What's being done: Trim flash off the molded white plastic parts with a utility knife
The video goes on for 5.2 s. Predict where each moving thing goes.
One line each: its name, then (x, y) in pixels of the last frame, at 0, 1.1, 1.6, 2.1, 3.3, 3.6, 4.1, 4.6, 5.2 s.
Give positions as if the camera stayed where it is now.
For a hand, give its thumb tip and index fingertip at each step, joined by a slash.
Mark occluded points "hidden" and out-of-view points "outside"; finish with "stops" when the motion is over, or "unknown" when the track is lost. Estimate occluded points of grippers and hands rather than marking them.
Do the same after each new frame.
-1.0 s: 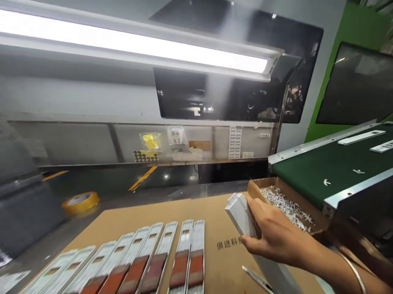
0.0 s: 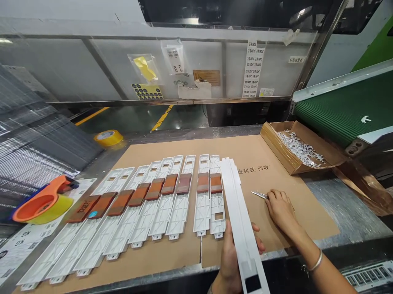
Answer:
long white molded plastic part: (242, 229) (247, 232) (250, 231) (234, 227) (193, 214) (193, 214) (196, 213) (194, 204) (181, 210)
metal utility knife: (265, 198) (265, 234) (265, 261) (288, 210) (241, 268) (241, 267) (242, 267) (249, 253) (256, 239)
left hand: (231, 219)/(251, 216) (235, 231)/(266, 252) (242, 236)/(269, 252) (224, 220)/(243, 220) (182, 206)/(191, 191) (183, 206)/(191, 192) (187, 205)/(195, 192) (193, 204)/(201, 195) (207, 211)/(193, 210)
right hand: (268, 199)/(266, 198) (262, 231)/(250, 209) (254, 266)/(240, 238) (280, 213)/(276, 196) (241, 267)/(250, 288) stops

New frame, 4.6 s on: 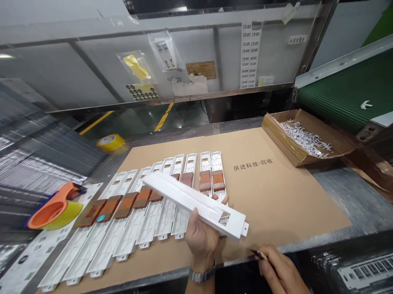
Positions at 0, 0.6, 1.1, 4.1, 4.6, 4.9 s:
long white molded plastic part: (195, 203) (181, 211) (181, 211) hidden (215, 195) (211, 194)
metal utility knife: (254, 251) (261, 236) (262, 235) (262, 249) (258, 249) (257, 251)
left hand: (193, 204)/(202, 194) (208, 211)/(194, 210) (209, 208)/(193, 211) unknown

